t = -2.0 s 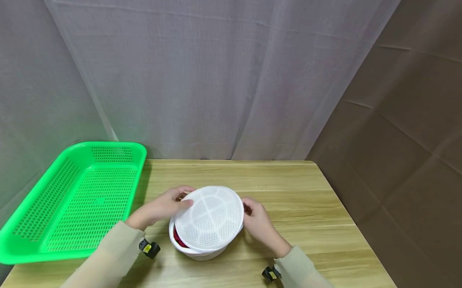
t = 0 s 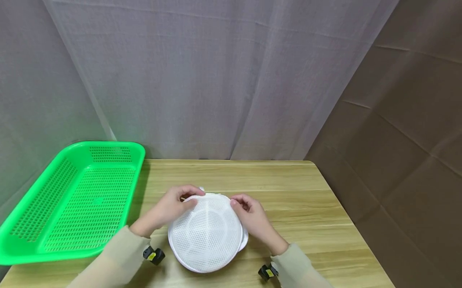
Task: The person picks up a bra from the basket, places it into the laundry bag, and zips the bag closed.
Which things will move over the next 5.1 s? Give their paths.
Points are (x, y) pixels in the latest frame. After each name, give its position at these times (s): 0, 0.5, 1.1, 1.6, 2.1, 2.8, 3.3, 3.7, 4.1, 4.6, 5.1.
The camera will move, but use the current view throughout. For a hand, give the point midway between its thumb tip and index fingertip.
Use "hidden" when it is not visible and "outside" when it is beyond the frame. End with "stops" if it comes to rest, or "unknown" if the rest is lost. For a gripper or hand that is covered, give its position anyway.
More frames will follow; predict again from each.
white round mesh laundry bag: (206, 232) (201, 244) (198, 246) (198, 244) (198, 241) (199, 235) (203, 240) stops
left hand: (209, 198) (213, 207) (213, 208) (212, 204) (209, 201) (205, 196) (213, 199) (214, 205) stops
right hand: (238, 201) (230, 209) (230, 213) (233, 211) (236, 209) stops

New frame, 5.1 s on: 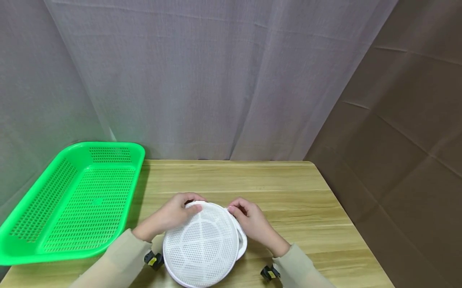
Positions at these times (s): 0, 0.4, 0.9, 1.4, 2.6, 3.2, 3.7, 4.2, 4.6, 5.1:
white round mesh laundry bag: (202, 244) (201, 242) (200, 239) (199, 235) (198, 230) (199, 225) (206, 228) stops
left hand: (212, 205) (211, 203) (207, 201) (204, 197) (201, 193) (199, 191) (208, 196) (210, 199) (208, 196) (205, 195)
right hand: (236, 209) (237, 209) (237, 209) (239, 208) (241, 209) (245, 207) (246, 200) (242, 200) stops

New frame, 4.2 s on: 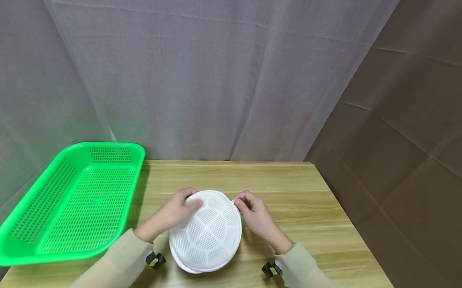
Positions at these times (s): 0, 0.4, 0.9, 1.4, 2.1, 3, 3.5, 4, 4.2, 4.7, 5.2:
white round mesh laundry bag: (206, 231) (204, 231) (203, 230) (201, 229) (200, 227) (199, 222) (210, 219) (211, 226) (210, 230) (208, 233) (206, 233)
left hand: (210, 200) (208, 196) (205, 195) (202, 194) (200, 192) (196, 190) (204, 191) (212, 193) (213, 196) (215, 197) (211, 196)
right hand: (242, 201) (241, 203) (241, 204) (242, 205) (242, 206) (243, 206) (250, 196) (246, 196) (242, 198) (241, 202) (240, 204)

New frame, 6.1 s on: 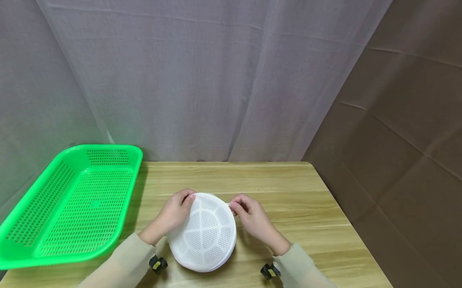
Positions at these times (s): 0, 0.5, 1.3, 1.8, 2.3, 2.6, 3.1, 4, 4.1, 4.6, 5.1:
white round mesh laundry bag: (202, 232) (201, 230) (200, 226) (201, 227) (201, 229) (200, 233) (199, 234) (197, 231) (197, 230) (196, 228) (195, 225)
left hand: (203, 195) (201, 194) (195, 193) (205, 191) (214, 194) (216, 197) (211, 197) (204, 194) (203, 193) (199, 193) (194, 192)

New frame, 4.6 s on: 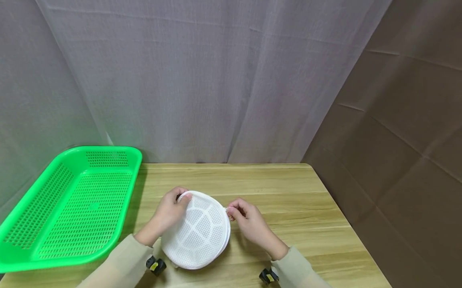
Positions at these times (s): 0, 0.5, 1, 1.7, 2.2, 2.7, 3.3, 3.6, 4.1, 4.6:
white round mesh laundry bag: (196, 230) (195, 227) (194, 226) (195, 226) (197, 229) (198, 235) (195, 235) (193, 232) (196, 235) (196, 240)
left hand: (198, 194) (194, 193) (192, 193) (204, 190) (213, 192) (214, 198) (207, 196) (202, 194) (213, 196) (216, 201)

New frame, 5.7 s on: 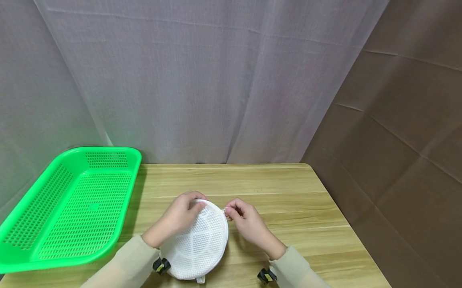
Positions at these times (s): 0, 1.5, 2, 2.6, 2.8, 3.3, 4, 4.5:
left hand: (213, 202) (207, 199) (203, 197) (214, 202) (212, 203) (210, 201) (206, 199) (200, 196)

